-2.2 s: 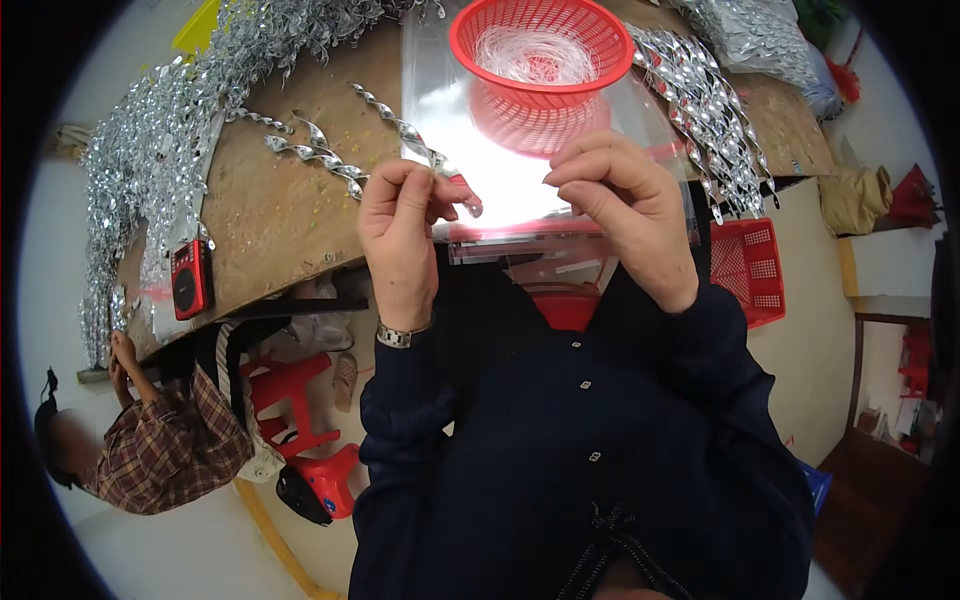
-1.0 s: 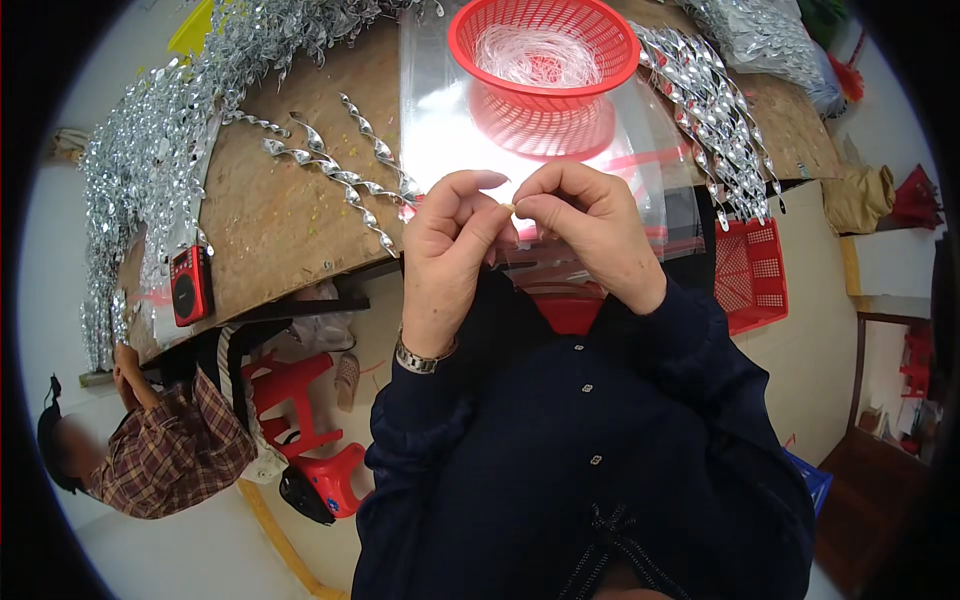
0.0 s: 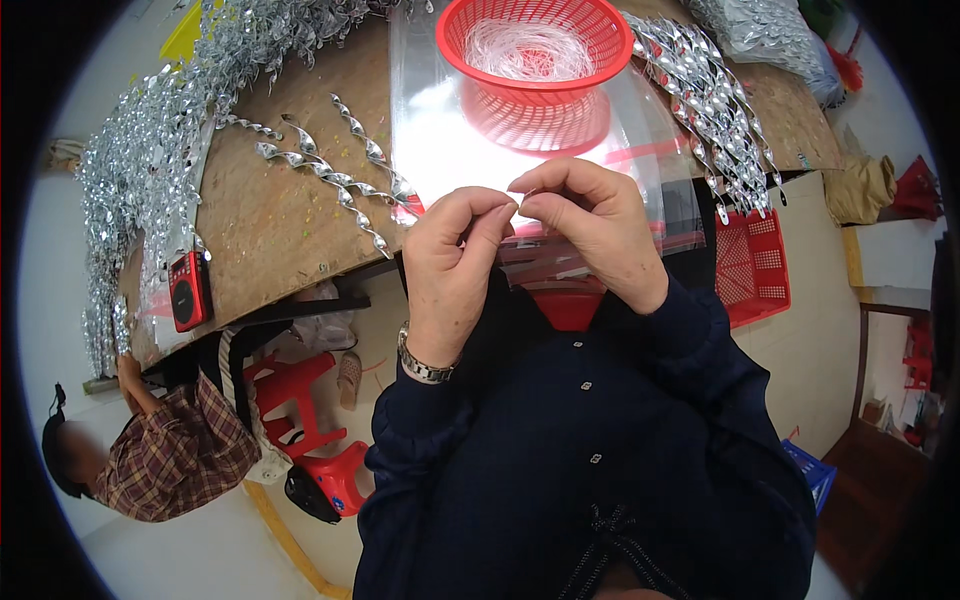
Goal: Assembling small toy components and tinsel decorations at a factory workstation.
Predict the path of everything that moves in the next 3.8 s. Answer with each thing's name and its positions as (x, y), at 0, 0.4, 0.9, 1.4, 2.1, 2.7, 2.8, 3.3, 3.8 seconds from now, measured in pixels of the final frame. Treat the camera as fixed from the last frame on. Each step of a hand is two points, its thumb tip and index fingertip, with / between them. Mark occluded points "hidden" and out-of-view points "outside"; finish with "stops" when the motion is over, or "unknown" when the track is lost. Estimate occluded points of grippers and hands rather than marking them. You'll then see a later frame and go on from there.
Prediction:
thin white string: (519, 202) (520, 205) (510, 193) (522, 190) (531, 200) (527, 200) (529, 198) (515, 184) (513, 169)
left hand: (500, 208)/(509, 202) (503, 213)/(509, 206) (490, 199)/(490, 174) (509, 204)/(519, 195) (512, 208)/(514, 201) (516, 214)/(515, 207) (517, 213)/(516, 205) (493, 195)/(496, 192) (487, 197)/(495, 195)
right hand: (529, 205)/(516, 187) (531, 203)/(521, 193) (535, 195)/(528, 187) (534, 185)/(525, 183) (571, 158)/(539, 157) (533, 183)/(556, 199) (537, 184)/(558, 197) (553, 169)/(550, 182) (538, 185)/(534, 194)

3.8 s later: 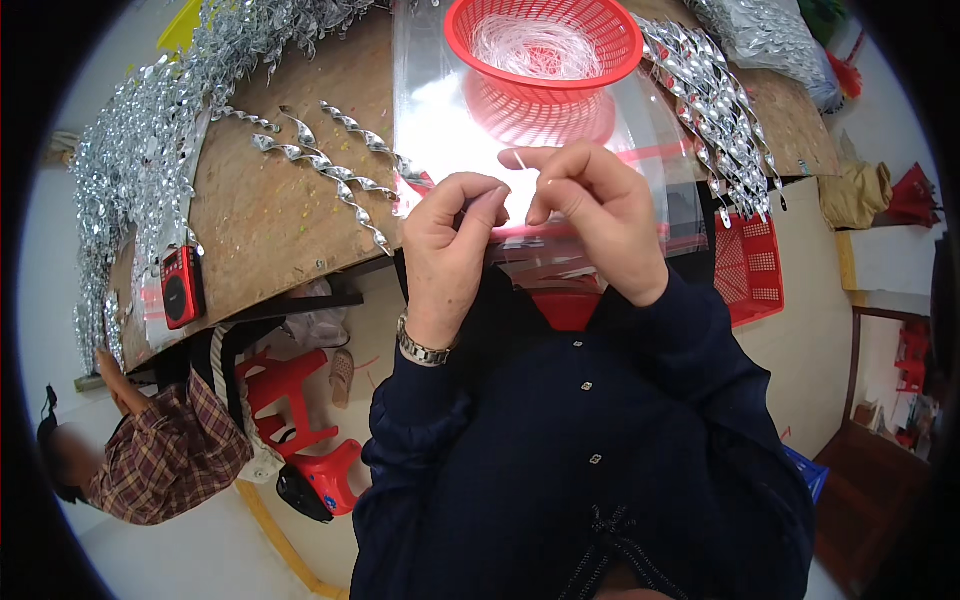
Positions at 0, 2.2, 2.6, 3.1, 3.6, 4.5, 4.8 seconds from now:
thin white string: (522, 168) (514, 199) (521, 196) stops
left hand: (494, 195)/(501, 193) (509, 207)/(520, 208) (503, 203)/(516, 204) (508, 203)/(517, 200) stops
right hand: (548, 184)/(544, 193) (525, 190)/(519, 189) (543, 182)/(532, 170) (529, 192)/(528, 195) (541, 198)/(537, 191) stops

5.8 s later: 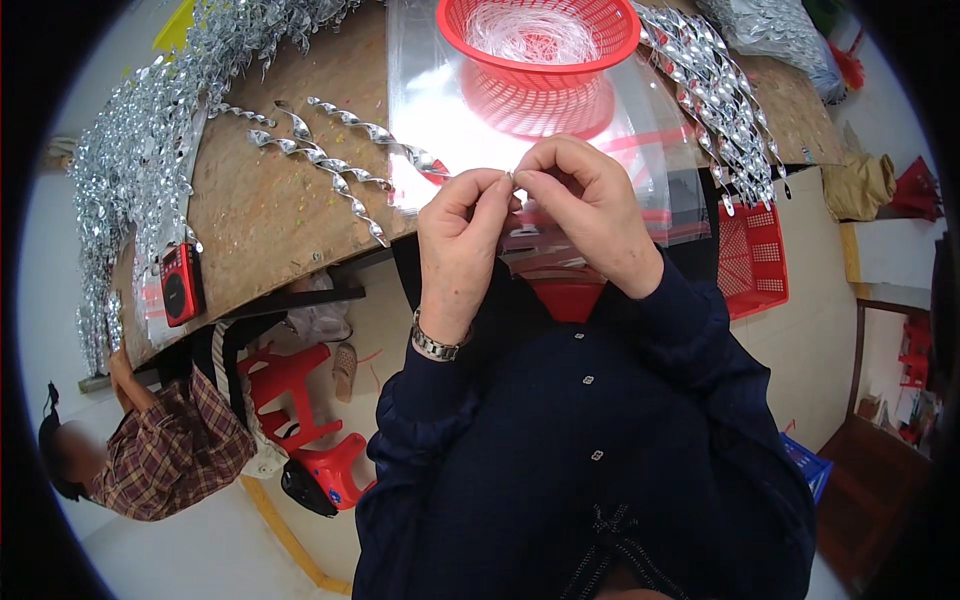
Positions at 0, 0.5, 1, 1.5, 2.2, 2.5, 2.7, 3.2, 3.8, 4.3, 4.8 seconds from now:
silver spiral ornament: (398, 144) (396, 144) (396, 143) (408, 133) (407, 143) (407, 154) (400, 148) (400, 148) (420, 154) (452, 232) (454, 364)
thin white string: (511, 177) (512, 177) (528, 177) (547, 164) (542, 166) (545, 170) (555, 158) (526, 178) (502, 249) (430, 381) (246, 582)
left hand: (502, 182)/(514, 180) (504, 188)/(513, 182) (513, 186)/(525, 185) (504, 189)/(509, 192) (525, 181)/(534, 174) (519, 198)/(529, 200) (492, 202)/(503, 205) (475, 205)/(485, 207) (480, 246)/(486, 247) (378, 433)/(403, 412) (204, 592)/(219, 580)
right hand: (526, 179)/(527, 177) (527, 179)/(528, 176) (541, 162)/(531, 163) (617, 106)/(611, 122) (562, 129)/(561, 134) (579, 108)/(583, 125) (628, 83)/(629, 100) (594, 103)/(594, 115) (513, 177)/(480, 138) (436, 198)/(426, 183) (595, 285)/(603, 263)

